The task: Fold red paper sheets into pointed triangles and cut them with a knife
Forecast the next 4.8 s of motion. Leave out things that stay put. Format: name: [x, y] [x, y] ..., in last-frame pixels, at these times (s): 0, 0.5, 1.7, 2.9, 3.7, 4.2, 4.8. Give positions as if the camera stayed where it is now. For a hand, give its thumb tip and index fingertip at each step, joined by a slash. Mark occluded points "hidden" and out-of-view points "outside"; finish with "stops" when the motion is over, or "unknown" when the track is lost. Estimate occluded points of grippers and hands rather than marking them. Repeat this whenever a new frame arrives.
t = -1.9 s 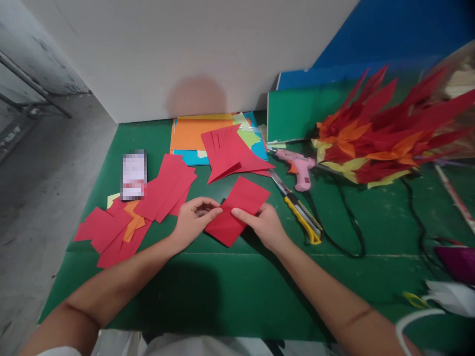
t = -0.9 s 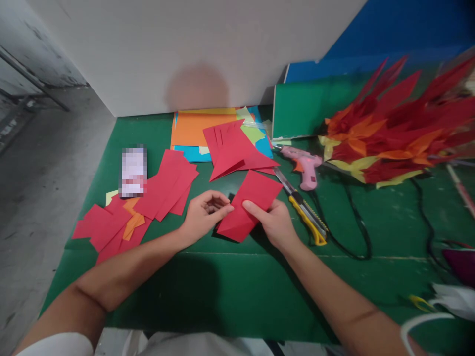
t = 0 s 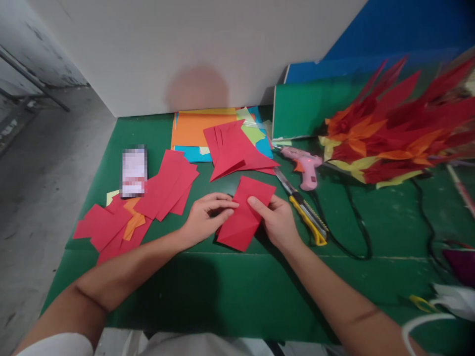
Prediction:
red paper sheet: [246, 213] [230, 209] stops
left hand: [233, 210]/[240, 208] [222, 201]/[228, 200] [221, 209]/[228, 199] stops
right hand: [248, 198]/[246, 193] [242, 206]/[234, 207] [228, 228]/[220, 220] [231, 224]/[222, 219] [230, 241]/[232, 243] [250, 188]/[253, 196] [254, 187]/[255, 192]

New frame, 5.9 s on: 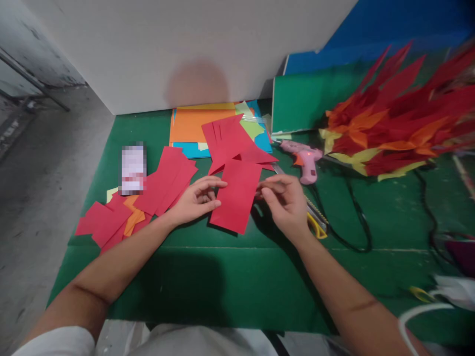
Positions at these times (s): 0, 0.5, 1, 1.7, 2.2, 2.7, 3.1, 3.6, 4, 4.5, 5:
red paper sheet: [236, 196] [238, 199] [237, 200] [231, 201] [239, 203] [239, 203] [239, 201] [237, 198] [232, 192] [229, 189] [228, 190]
left hand: [222, 201]/[227, 187] [224, 204]/[229, 190] [224, 206]/[229, 186] [223, 198]/[224, 181] [229, 207]/[232, 180] [228, 209]/[232, 179] [228, 207]/[232, 177] [228, 208]/[227, 172] [224, 201]/[217, 165] [221, 198]/[213, 162] [220, 199]/[215, 164]
right hand: [264, 188]/[263, 180] [257, 192]/[253, 177] [250, 200]/[237, 198] [250, 200]/[241, 199] [237, 208]/[233, 209] [236, 208]/[233, 208] [235, 207]/[232, 207] [238, 202]/[236, 210] [239, 200]/[258, 221] [239, 205]/[255, 220] [234, 213]/[259, 224]

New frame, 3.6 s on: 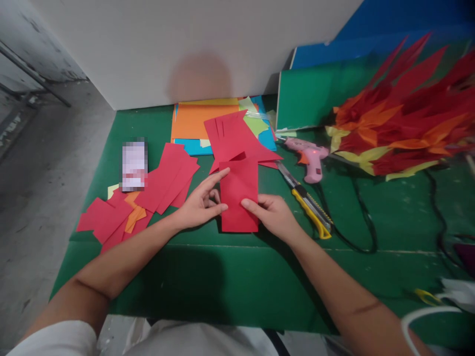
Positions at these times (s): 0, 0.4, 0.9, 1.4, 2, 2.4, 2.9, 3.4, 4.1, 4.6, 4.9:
red paper sheet: [239, 196] [235, 190] [231, 186] [231, 188] [242, 203] [239, 203] [242, 209] [232, 190] [233, 191] [236, 188] [233, 204]
left hand: [230, 206]/[229, 169] [226, 199]/[220, 162] [223, 195]/[216, 159] [222, 197]/[218, 161] [231, 211]/[236, 174] [229, 211]/[232, 173] [230, 213]/[235, 175] [223, 196]/[218, 160] [223, 196]/[220, 159] [225, 196]/[227, 172] [224, 193]/[227, 182]
right hand: [241, 200]/[238, 208] [242, 198]/[260, 219] [242, 203]/[257, 219] [236, 212]/[261, 223] [243, 204]/[246, 212] [251, 195]/[260, 214] [267, 183]/[263, 209] [251, 207]/[238, 215] [255, 201]/[244, 191] [250, 201]/[245, 202] [248, 202]/[252, 214]

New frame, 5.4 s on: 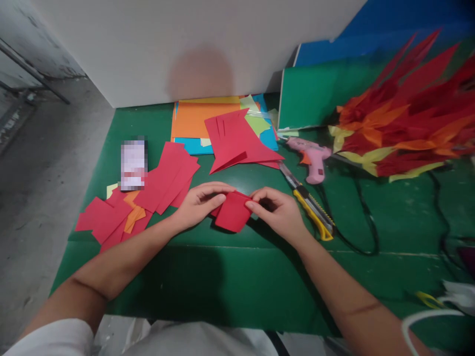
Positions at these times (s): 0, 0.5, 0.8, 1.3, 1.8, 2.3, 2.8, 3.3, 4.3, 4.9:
red paper sheet: [232, 212] [232, 214] [233, 214] [233, 215] [233, 216] [226, 214] [229, 210] [225, 209] [221, 209] [221, 210]
left hand: [227, 197]/[235, 193] [230, 200]/[227, 187] [230, 200]/[228, 189] [232, 199]/[227, 194] [232, 198]/[226, 197] [226, 191]/[218, 197] [223, 192]/[220, 195] [218, 190]/[217, 195] [215, 191]/[214, 197] [213, 190]/[219, 194]
right hand: [246, 201]/[254, 207] [243, 200]/[244, 195] [243, 199]/[247, 205] [244, 201]/[247, 208] [243, 201]/[247, 208] [241, 202]/[245, 209] [246, 194]/[246, 199] [244, 195]/[249, 198] [238, 202]/[247, 209] [237, 204]/[247, 211]

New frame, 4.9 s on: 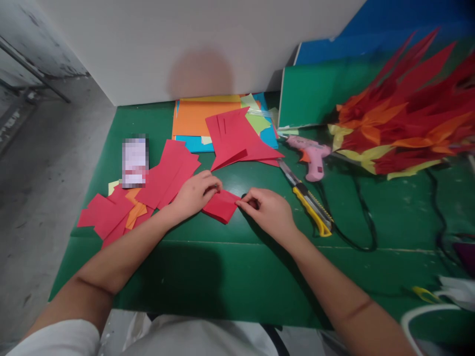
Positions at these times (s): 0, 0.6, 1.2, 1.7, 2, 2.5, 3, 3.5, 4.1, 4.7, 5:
red paper sheet: [221, 207] [222, 204] [230, 190] [233, 193] [231, 193] [233, 193] [247, 203] [242, 202] [240, 213] [233, 217] [244, 219]
left hand: [213, 188]/[219, 192] [216, 188]/[223, 184] [217, 180]/[215, 175] [228, 203]/[219, 184] [228, 207]/[221, 178] [229, 206]/[225, 176] [229, 209]/[224, 181] [234, 217]/[250, 204] [238, 236]/[239, 184] [232, 214]/[256, 212] [232, 214]/[254, 214]
right hand: [237, 201]/[247, 208] [220, 225]/[230, 227] [235, 203]/[236, 182] [242, 201]/[237, 184] [235, 214]/[233, 182] [248, 192]/[242, 189] [259, 185]/[257, 189] [253, 192]/[254, 198] [248, 202]/[248, 200] [248, 195]/[252, 201] [248, 196]/[253, 199]

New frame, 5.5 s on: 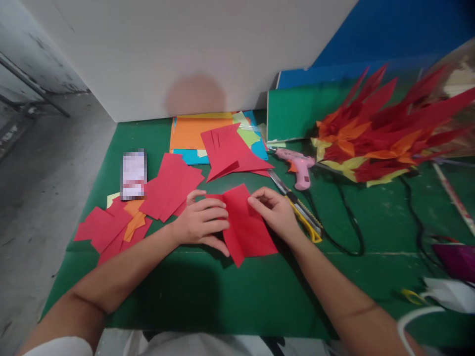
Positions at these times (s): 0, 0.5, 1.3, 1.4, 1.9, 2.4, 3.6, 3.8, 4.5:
left hand: [231, 250]/[229, 228] [234, 243]/[237, 215] [232, 236]/[233, 205] stops
right hand: [247, 198]/[253, 203] [253, 200]/[257, 200] [241, 213]/[234, 213] [241, 215]/[233, 213] [240, 216]/[233, 216] [241, 220]/[232, 217] [241, 221]/[232, 218] [241, 212]/[235, 214] [239, 206]/[232, 209]

